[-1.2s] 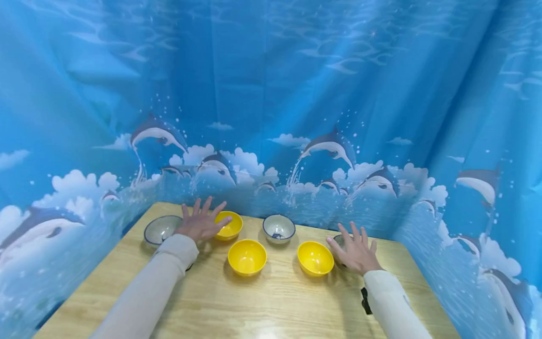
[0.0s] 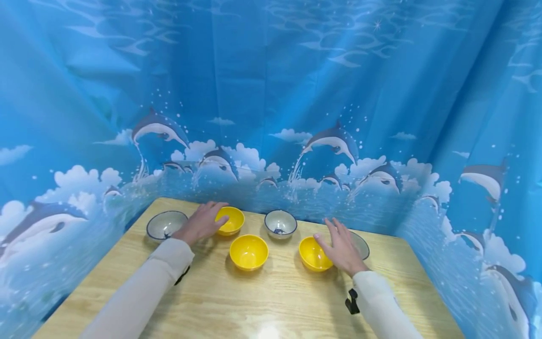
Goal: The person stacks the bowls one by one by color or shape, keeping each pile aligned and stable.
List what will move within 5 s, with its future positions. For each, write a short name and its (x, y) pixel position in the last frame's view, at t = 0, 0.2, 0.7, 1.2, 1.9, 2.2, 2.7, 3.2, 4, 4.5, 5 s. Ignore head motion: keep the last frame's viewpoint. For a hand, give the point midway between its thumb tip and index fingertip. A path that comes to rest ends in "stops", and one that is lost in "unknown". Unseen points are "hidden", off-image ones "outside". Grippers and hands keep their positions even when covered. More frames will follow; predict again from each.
yellow plastic bowl: (249, 252) (249, 252) (249, 252) (249, 252) (249, 252) (249, 252) (249, 252) (250, 251) (247, 259) (241, 270) (235, 285)
left hand: (227, 211) (227, 213) (229, 219) (231, 227) (233, 236) (234, 239) (235, 242) (234, 241) (233, 246) (228, 255) (221, 267)
right hand: (320, 225) (316, 226) (305, 228) (293, 232) (275, 240) (271, 243) (268, 246) (266, 248) (265, 255) (259, 266) (254, 279)

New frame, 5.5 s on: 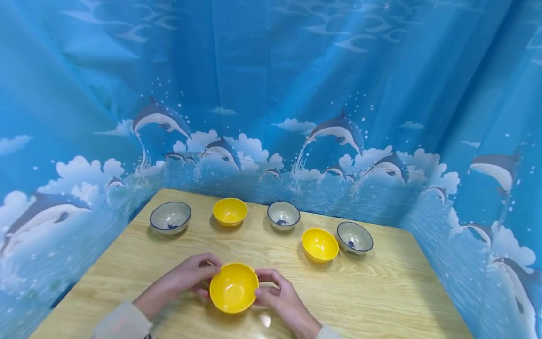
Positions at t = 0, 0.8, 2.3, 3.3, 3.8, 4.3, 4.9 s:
yellow plastic bowl: (234, 288) (232, 293) (217, 291) stops
left hand: (221, 269) (218, 275) (214, 215) (214, 208) (213, 209) (213, 210) (215, 216)

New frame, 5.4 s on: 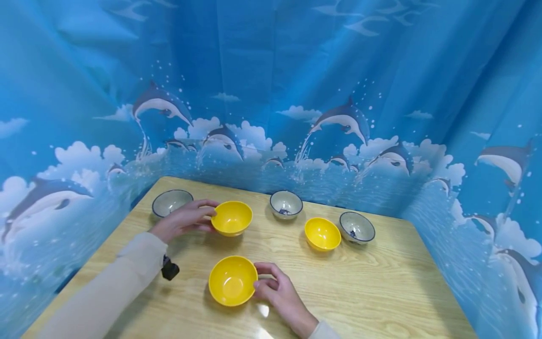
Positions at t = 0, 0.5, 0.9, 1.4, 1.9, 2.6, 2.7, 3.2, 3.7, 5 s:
yellow plastic bowl: (231, 218) (231, 230) (230, 240) (228, 256) (230, 269) (232, 275) stops
left hand: (218, 211) (219, 218) (220, 226) (221, 239) (223, 249) (223, 258) stops
right hand: (253, 274) (253, 274) (253, 274) (252, 274) (252, 274) (253, 274) (253, 274) (253, 274) (255, 274) (314, 241)

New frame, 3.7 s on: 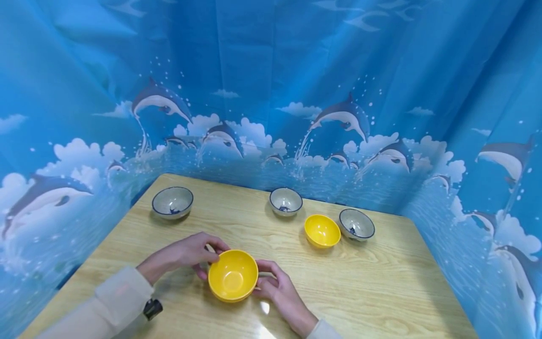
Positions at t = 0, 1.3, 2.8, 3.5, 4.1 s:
right hand: (254, 271) (314, 238) (336, 224) (334, 230) (334, 231)

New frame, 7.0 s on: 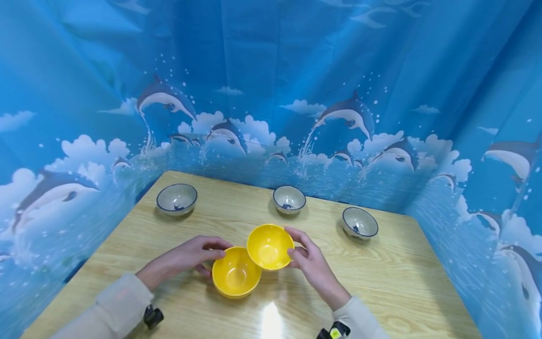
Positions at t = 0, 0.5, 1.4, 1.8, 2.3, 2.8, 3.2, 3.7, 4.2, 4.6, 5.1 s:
yellow plastic bowl: (270, 247) (262, 251) (248, 262) (242, 265) (239, 267) stops
right hand: (285, 238) (277, 241) (263, 247) (258, 253) (255, 256) (254, 259) (253, 258) (252, 257) (264, 250) (288, 239) (323, 225)

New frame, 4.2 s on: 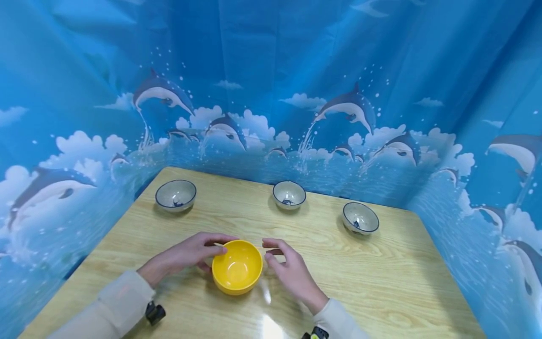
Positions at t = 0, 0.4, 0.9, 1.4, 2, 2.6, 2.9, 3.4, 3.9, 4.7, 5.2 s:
blue-rimmed ceramic bowl: (361, 218) (361, 218) (361, 218) (361, 218) (361, 218) (361, 218) (361, 218) (360, 218) (360, 218) (360, 222) (356, 232)
right hand: (263, 247) (288, 236) (323, 221) (351, 208) (369, 203) (375, 207) (375, 211) (374, 217) (374, 219) (376, 225) (373, 232)

